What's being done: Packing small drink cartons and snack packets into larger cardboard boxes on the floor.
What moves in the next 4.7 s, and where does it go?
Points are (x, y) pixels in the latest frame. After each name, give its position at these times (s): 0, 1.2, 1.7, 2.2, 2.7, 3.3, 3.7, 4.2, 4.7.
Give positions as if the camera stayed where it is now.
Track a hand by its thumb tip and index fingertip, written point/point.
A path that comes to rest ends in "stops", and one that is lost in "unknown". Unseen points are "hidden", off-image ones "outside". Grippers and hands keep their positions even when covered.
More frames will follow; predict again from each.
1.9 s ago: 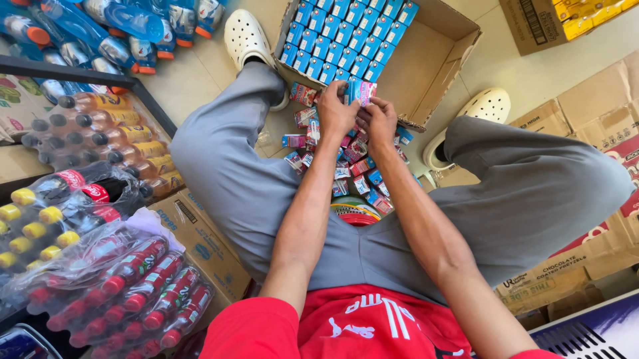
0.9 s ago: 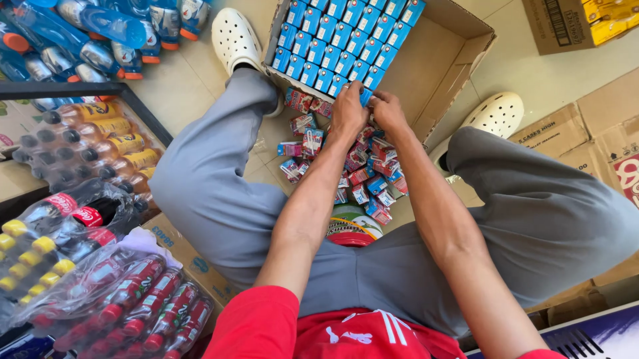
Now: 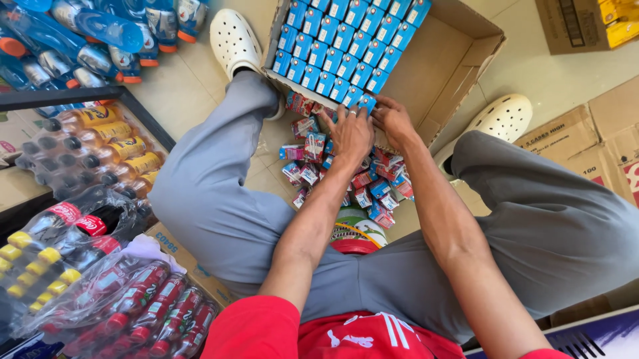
left hand: (368, 118)/(364, 111) (373, 122)/(368, 117) (374, 121)/(370, 116) (374, 112)/(367, 104) (374, 125)/(369, 127) (379, 141)/(370, 136) (389, 154)/(373, 134) (387, 159)/(379, 143) (370, 160)/(371, 144)
right hand: (377, 108)/(372, 96) (380, 105)/(375, 94) (379, 101)/(375, 94) (374, 97)/(371, 91) (383, 116)/(380, 128) (383, 136)/(390, 130) (381, 138)/(387, 134) (386, 133)/(391, 135) (376, 133)/(385, 145)

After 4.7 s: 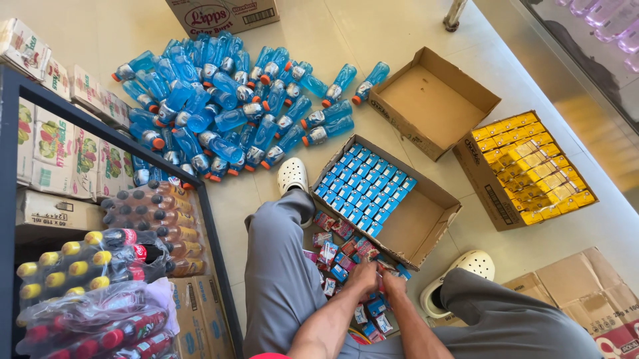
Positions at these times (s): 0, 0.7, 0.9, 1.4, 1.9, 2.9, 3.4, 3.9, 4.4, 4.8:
small blue and pink drink carton: hidden (375, 252) (374, 249) (391, 252) (401, 251) (406, 254) (394, 247) (414, 230) stops
left hand: (375, 280)/(377, 269) (386, 261)/(375, 251) (383, 255)/(373, 248) (384, 251)/(386, 249) (385, 250)/(382, 265) (377, 255)/(375, 261) (393, 243)/(394, 237) (415, 223)/(411, 221) (416, 216)/(414, 213) (414, 214)/(410, 213)
right hand: (380, 267)/(385, 283) (386, 251)/(381, 267) (385, 251)/(381, 263) (395, 248)/(392, 252) (406, 245)/(405, 252) (412, 248)/(412, 250) (406, 238)/(404, 239) (420, 224)/(418, 221) stops

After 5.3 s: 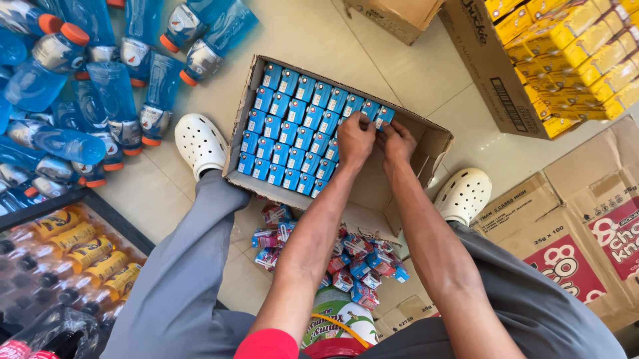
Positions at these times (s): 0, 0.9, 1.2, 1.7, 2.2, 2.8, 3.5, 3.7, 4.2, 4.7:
small blue and pink drink carton: (384, 118) (365, 111) stops
small blue and pink drink carton: hidden hidden hidden (314, 220) (314, 220) (309, 217) (304, 221) (301, 229) (305, 232) (292, 229)
left hand: (373, 122)/(368, 121) (345, 175)/(340, 175) (325, 205)/(324, 208) (307, 212)/(304, 215) (301, 212)/(295, 201) (311, 216)/(296, 196) (316, 218)/(295, 200) (315, 221)/(295, 206) (295, 206)/(292, 208) (285, 202)/(290, 201)
right hand: (385, 123)/(390, 120) (388, 154)/(376, 147) (342, 186)/(338, 183) (336, 212)/(334, 209) (332, 210)/(331, 204) (332, 208)/(334, 202) (328, 210)/(328, 205) (323, 213)/(323, 209) (318, 207)/(321, 212) (314, 205)/(313, 204)

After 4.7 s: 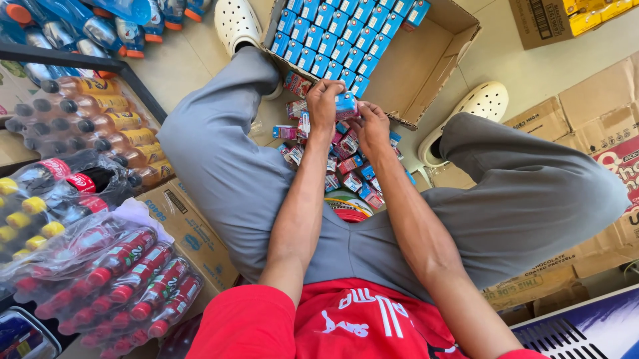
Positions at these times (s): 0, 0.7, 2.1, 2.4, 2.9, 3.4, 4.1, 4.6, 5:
small blue and pink drink carton: (345, 106) (378, 67) (430, 35) (429, 32) (431, 34) (433, 36) (428, 22) stops
left hand: (338, 86)/(343, 86) (368, 67)/(364, 64) (419, 52)/(417, 49) (418, 53)/(413, 48) (421, 58)/(418, 51) (413, 63)/(410, 63) (400, 80)/(403, 87) (378, 97)/(371, 102) (379, 111)/(372, 112)
right hand: (362, 103)/(360, 104) (381, 63)/(383, 62) (432, 39)/(438, 31) (431, 41)/(439, 37) (427, 49)/(432, 47) (434, 46)/(437, 42) (421, 32)/(423, 28) (388, 105)/(387, 107) (383, 108)/(385, 107)

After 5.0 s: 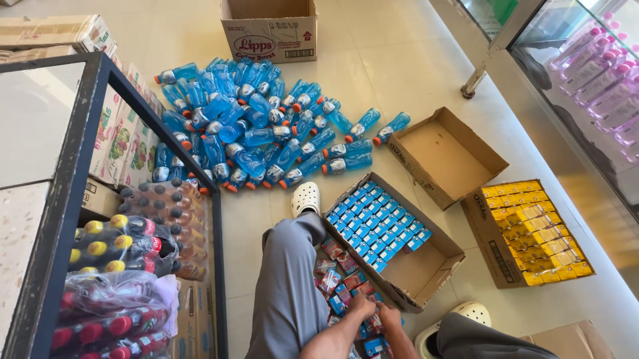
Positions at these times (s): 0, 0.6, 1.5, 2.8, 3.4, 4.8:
small blue and pink drink carton: hidden hidden hidden hidden (373, 312) (403, 263)
left hand: (375, 297)/(368, 298) (371, 308)/(365, 301) (378, 315)/(366, 309) (372, 302)/(365, 305) (371, 295)/(361, 302) (398, 273)/(392, 268)
right hand: (377, 299)/(378, 302) (381, 299)/(374, 311) (379, 314)/(378, 317) (373, 304)/(367, 318) (378, 297)/(375, 314) (403, 271)/(405, 274)

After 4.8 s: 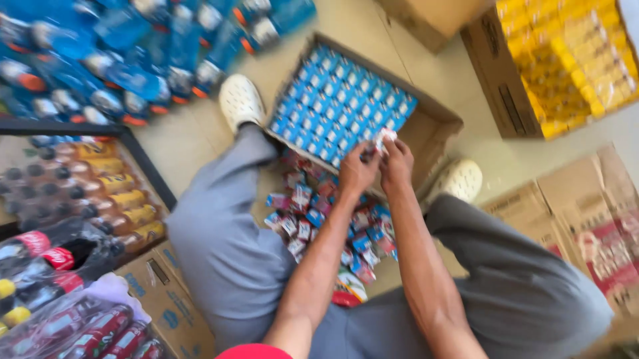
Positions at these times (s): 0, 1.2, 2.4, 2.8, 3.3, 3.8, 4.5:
small blue and pink drink carton: (385, 140) (384, 139) (383, 123) (385, 122) (387, 129) stops
left hand: (381, 155)/(373, 146) (382, 151)/(376, 138) (382, 150)/(379, 140) (384, 150)/(381, 138) (380, 145)/(373, 137) (358, 135)/(354, 132) (342, 173)/(337, 174)
right hand: (389, 141)/(392, 139) (395, 144)/(377, 149) (386, 141)/(387, 136) (385, 143)/(388, 132) (393, 140)/(390, 133) (368, 137)/(363, 134) (365, 187)/(367, 188)

